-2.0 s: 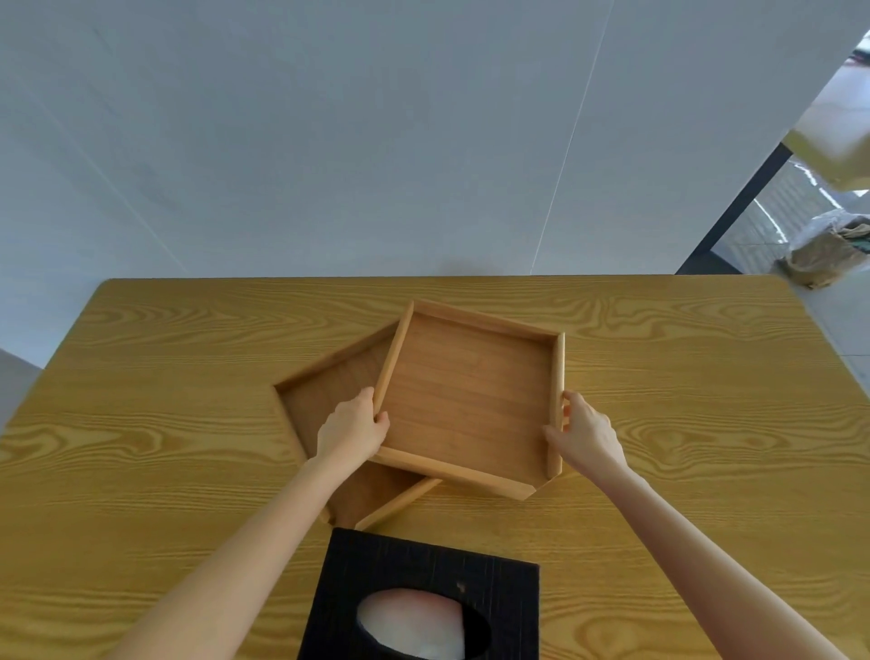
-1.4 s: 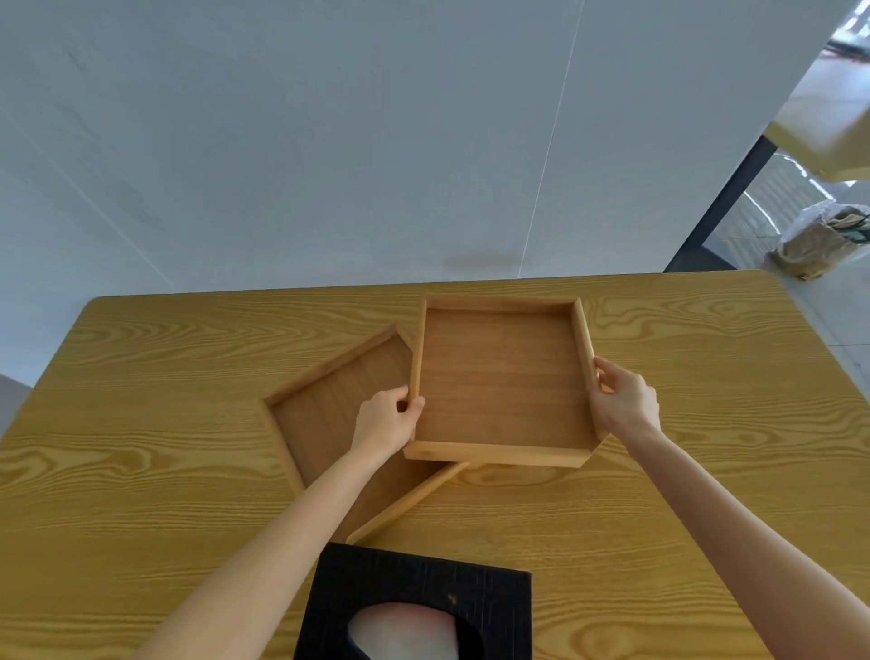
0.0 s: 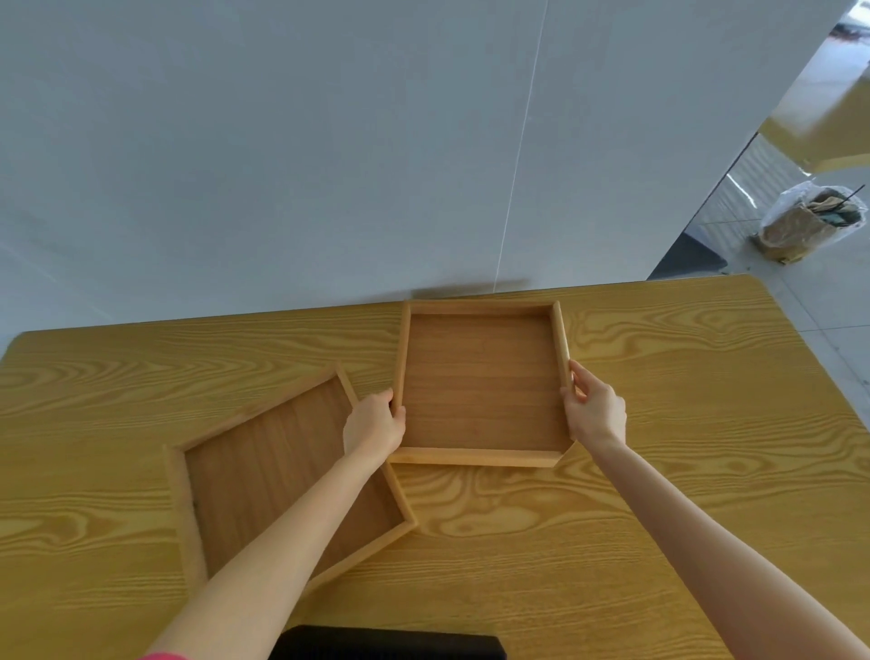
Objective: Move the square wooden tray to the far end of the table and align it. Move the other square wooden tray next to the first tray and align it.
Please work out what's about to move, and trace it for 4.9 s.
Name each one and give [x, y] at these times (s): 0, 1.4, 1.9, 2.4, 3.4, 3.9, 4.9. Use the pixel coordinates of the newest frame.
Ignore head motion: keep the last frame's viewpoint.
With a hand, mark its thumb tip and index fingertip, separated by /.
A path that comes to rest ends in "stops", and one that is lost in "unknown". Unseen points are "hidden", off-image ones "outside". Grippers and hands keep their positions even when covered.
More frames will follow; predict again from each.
square wooden tray: [483, 382] [415, 368] stops
square wooden tray: [283, 480] [283, 480] [283, 480] [283, 480] [204, 524] [215, 477] [216, 463]
left hand: [397, 401]/[384, 384] [409, 442]/[412, 406] [403, 437]/[410, 402] [399, 449]/[396, 401] [112, 572]/[86, 532] [116, 502]/[103, 454] [191, 556]/[217, 509]
right hand: [563, 386]/[568, 359] [451, 434]/[435, 398] [445, 429]/[432, 402] [436, 449]/[429, 405] [315, 509]/[325, 478] [313, 487]/[328, 460] [274, 538]/[272, 502]

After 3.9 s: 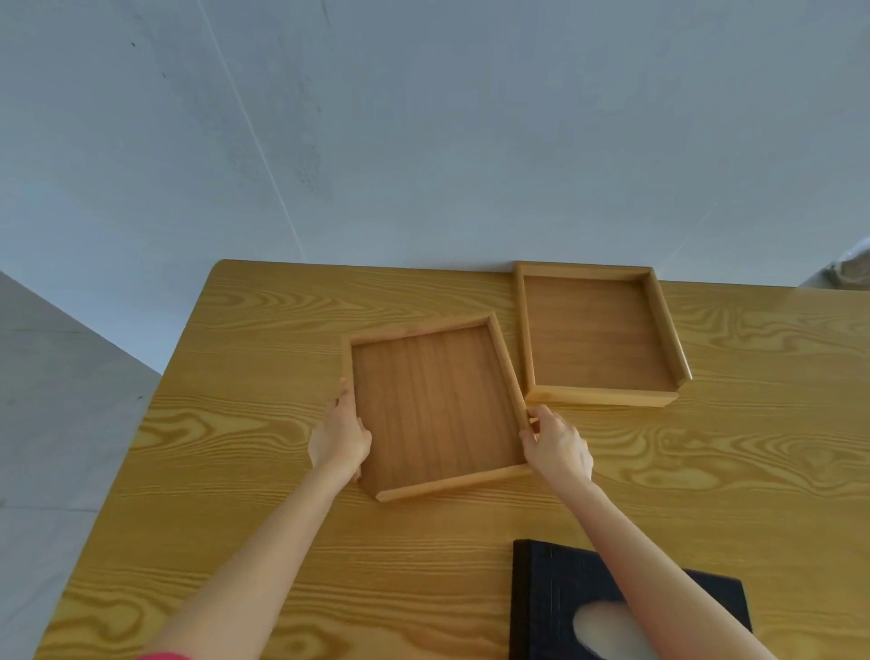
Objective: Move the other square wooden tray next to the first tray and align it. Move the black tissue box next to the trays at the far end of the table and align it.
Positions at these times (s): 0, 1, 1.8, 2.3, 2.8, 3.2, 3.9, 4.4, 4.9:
square wooden tray: [434, 404] [439, 392] [443, 325] stops
black tissue box: [625, 614] [625, 614] [625, 614] [625, 614] [625, 614] [625, 619] [549, 568] [472, 522] [474, 521]
left hand: [353, 413]/[337, 371] [429, 466]/[439, 432] [429, 383]/[440, 362] [457, 398]/[452, 359] [538, 491]/[524, 433] [599, 602]/[575, 522] [505, 554]/[497, 487] [435, 511]/[425, 453] [426, 521]/[375, 469]
right hand: [528, 425]/[531, 405] [503, 461]/[490, 432] [497, 386]/[484, 360] [489, 399]/[485, 357] [558, 491]/[555, 445] [599, 594]/[588, 522] [529, 547]/[502, 492] [458, 500]/[440, 451] [550, 519]/[578, 467]

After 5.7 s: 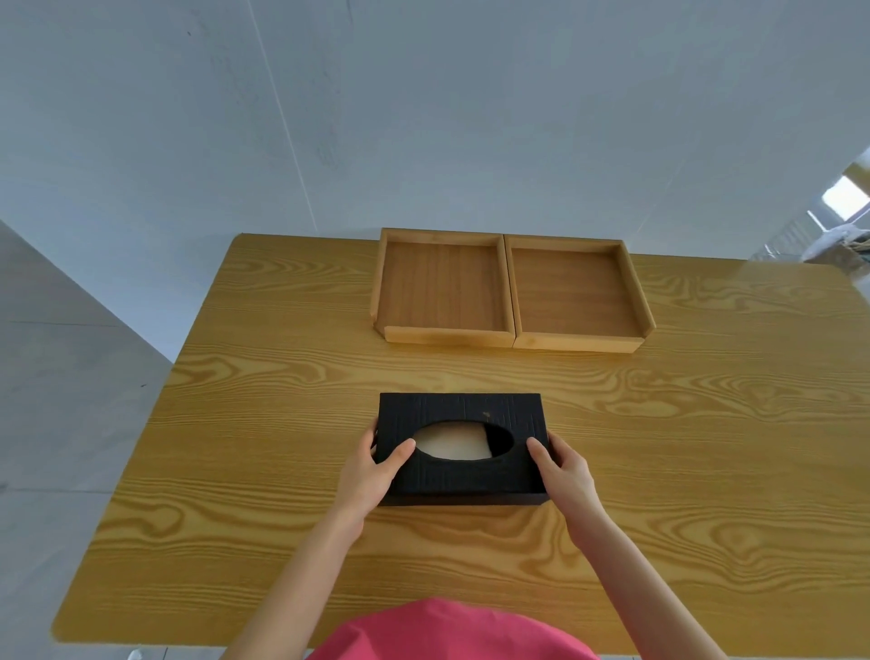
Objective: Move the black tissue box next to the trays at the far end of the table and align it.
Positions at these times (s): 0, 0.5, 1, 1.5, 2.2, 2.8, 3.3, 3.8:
black tissue box: [462, 446] [378, 423] [305, 355] [292, 328] [291, 326] [295, 288] [294, 261] [286, 254]
left hand: [410, 435]/[377, 413] [305, 412]/[288, 398] [227, 325]/[210, 316] [220, 292]/[214, 282] [252, 308]/[233, 314] [265, 267]/[245, 276] [266, 242]/[247, 248] [274, 249]/[249, 214]
right hand: [528, 437]/[525, 428] [429, 398]/[425, 387] [336, 326]/[346, 320] [315, 294]/[329, 288] [285, 336]/[302, 295] [292, 293]/[304, 257] [294, 278]/[305, 240] [296, 265]/[305, 224]

